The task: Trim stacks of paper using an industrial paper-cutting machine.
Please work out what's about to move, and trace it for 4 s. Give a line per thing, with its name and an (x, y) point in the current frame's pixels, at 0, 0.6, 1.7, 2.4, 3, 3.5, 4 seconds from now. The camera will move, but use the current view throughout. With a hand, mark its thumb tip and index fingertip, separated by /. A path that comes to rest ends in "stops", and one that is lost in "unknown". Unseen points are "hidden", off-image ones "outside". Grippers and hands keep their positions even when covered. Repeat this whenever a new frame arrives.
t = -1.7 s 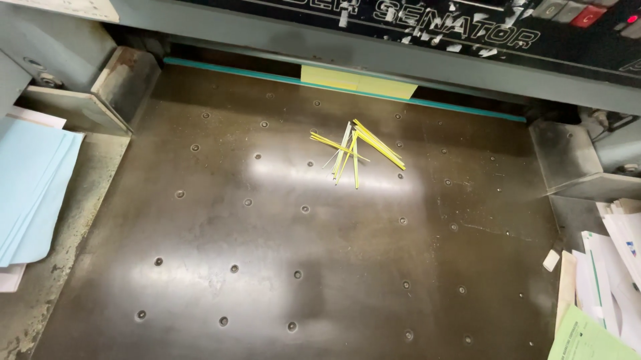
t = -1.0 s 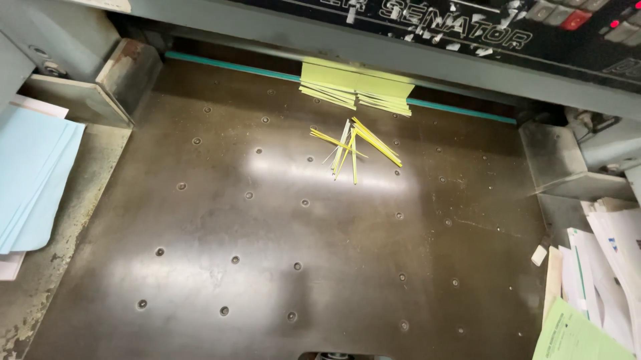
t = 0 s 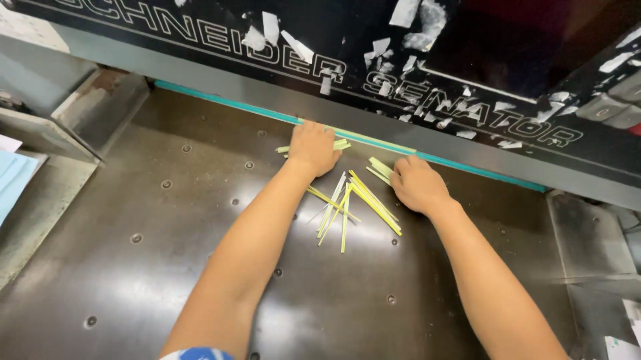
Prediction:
yellow and green paper trimmings: (353, 200) (305, 342) (305, 342) (305, 342) outside outside outside
stack of brown-covered green pads: (335, 131) (327, 124) (254, 232) (199, 254) (189, 264) (213, 265) (213, 265)
stack of brown-covered green pads: (386, 145) (388, 141) (336, 206) (314, 213) stops
left hand: (341, 155)/(330, 137) (295, 128)/(287, 121) (254, 310)/(236, 270) (194, 274)/(200, 274) (188, 300)/(200, 298) outside outside
right hand: (393, 175)/(397, 174) (409, 165)/(408, 162) (384, 230)/(380, 223) outside/(357, 332) outside/(304, 317) outside/(302, 351) outside

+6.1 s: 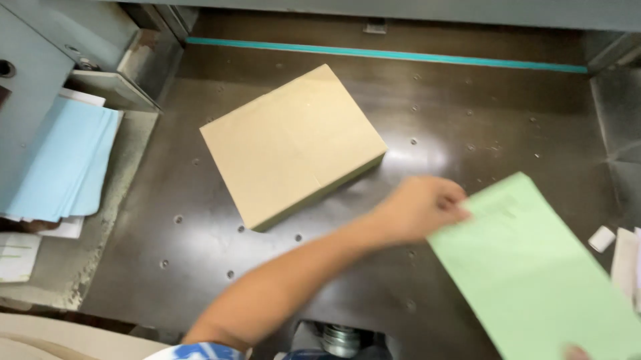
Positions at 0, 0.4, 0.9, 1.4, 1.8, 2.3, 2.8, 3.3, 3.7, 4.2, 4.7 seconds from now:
stack of brown-covered green pads: (262, 165) (262, 165) (262, 165) (262, 165) (262, 165) (262, 165) (262, 165) (262, 165) (271, 192) (261, 227) (311, 296)
green printed form sheet: (536, 275) (339, 140) (333, 133) (331, 129) (331, 133) (331, 130) (330, 133) (354, 146) outside (624, 305) (624, 305)
left hand: (467, 219)/(460, 213) (302, 98)/(298, 97) (298, 91)/(296, 88) (297, 88)/(297, 87) (294, 85)/(296, 85) (296, 87)/(297, 87) (296, 86)/(298, 85) (296, 82)/(294, 90) (302, 103)/(300, 109) (237, 184)/(231, 191) (266, 287)/(267, 242)
right hand: (529, 327)/(523, 331) (367, 178)/(368, 195) (363, 171)/(360, 188) (361, 169)/(363, 179) (361, 170)/(363, 180) (360, 169)/(362, 178) (360, 168)/(359, 178) (398, 194)/(395, 197) outside (318, 306)/(328, 280) (368, 334)/(385, 296)

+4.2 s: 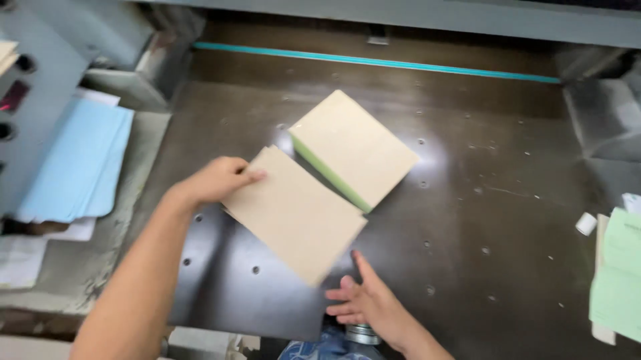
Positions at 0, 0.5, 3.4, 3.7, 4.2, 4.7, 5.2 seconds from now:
stack of brown-covered green pads: (295, 213) (349, 276) (242, 287) (220, 301) outside outside outside
stack of brown-covered green pads: (354, 148) (354, 148) (229, 238) (216, 251) (107, 340) outside outside
left hand: (265, 175)/(255, 185) (308, 266)/(299, 229) (293, 284)/(193, 261) (283, 298)/(195, 246) outside/(136, 332) outside outside
right hand: (352, 285)/(353, 265) (394, 311)/(403, 279) unknown

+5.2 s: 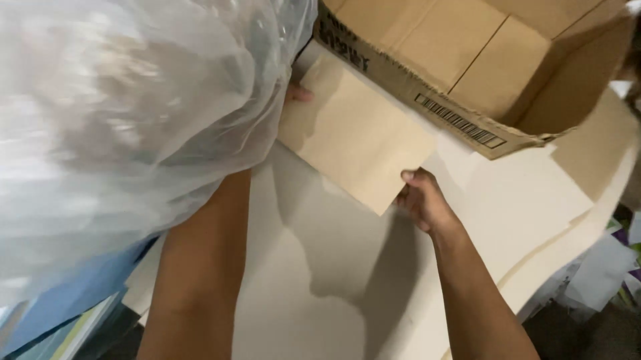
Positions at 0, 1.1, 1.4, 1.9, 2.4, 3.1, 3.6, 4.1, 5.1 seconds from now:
stack of brown-covered green pads: (356, 135) (338, 139) (348, 144) (347, 149) (341, 142) (163, 197) hidden hidden hidden
stack of brown-covered green pads: (356, 135) (338, 139) (348, 144) (347, 149) (341, 142) (163, 197) hidden hidden hidden
left hand: (315, 148)/(317, 140) (329, 205)/(306, 187) (374, 199)/(347, 197) (370, 201)/(348, 198) (365, 197)/(342, 198) unknown
right hand: (408, 177)/(398, 164) (409, 149)/(413, 124) (404, 157)/(408, 160) (402, 158)/(400, 158) (401, 153)/(399, 155) unknown

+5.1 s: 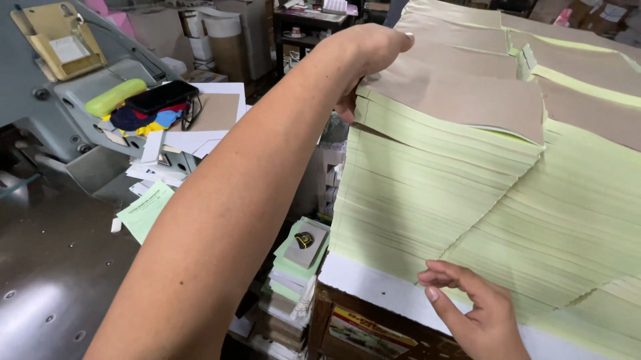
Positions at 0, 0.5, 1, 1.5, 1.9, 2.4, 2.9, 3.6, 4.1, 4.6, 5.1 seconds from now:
stack of stapled brown-covered green pads: (456, 105) (456, 106) (450, 121) (180, 324) outside outside outside outside outside outside outside
left hand: (410, 36)/(373, 69) (396, 46)/(371, 89) (374, 115)/(361, 148) (146, 357)/(160, 307) outside outside outside outside outside outside outside
right hand: (430, 289)/(432, 263) (471, 255)/(469, 234) (546, 211)/(512, 192) unknown

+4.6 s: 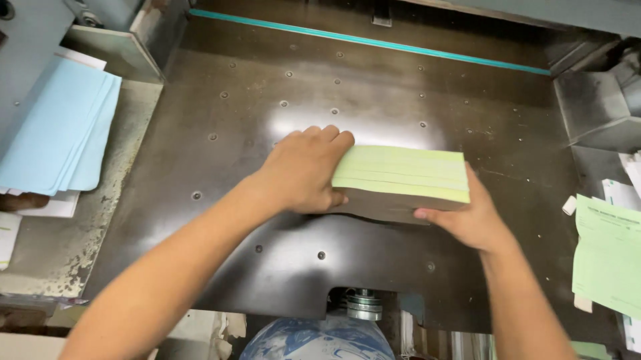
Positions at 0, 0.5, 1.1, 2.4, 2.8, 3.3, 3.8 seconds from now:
stack of stapled brown-covered green pads: (396, 180) (378, 188) (386, 204) (389, 195) (388, 194) (378, 176) (376, 169)
left hand: (348, 196)/(347, 147) (310, 214)/(316, 139) (335, 174)/(336, 171) (350, 139)/(343, 142) (357, 204)/(361, 204) (354, 167)/(359, 175) (344, 226)/(337, 196)
right hand: (417, 215)/(433, 169) (422, 226)/(433, 182) (444, 234)/(436, 219) (449, 233)/(435, 243) (431, 197)/(423, 196) (411, 198)/(404, 205) (399, 221)/(402, 197)

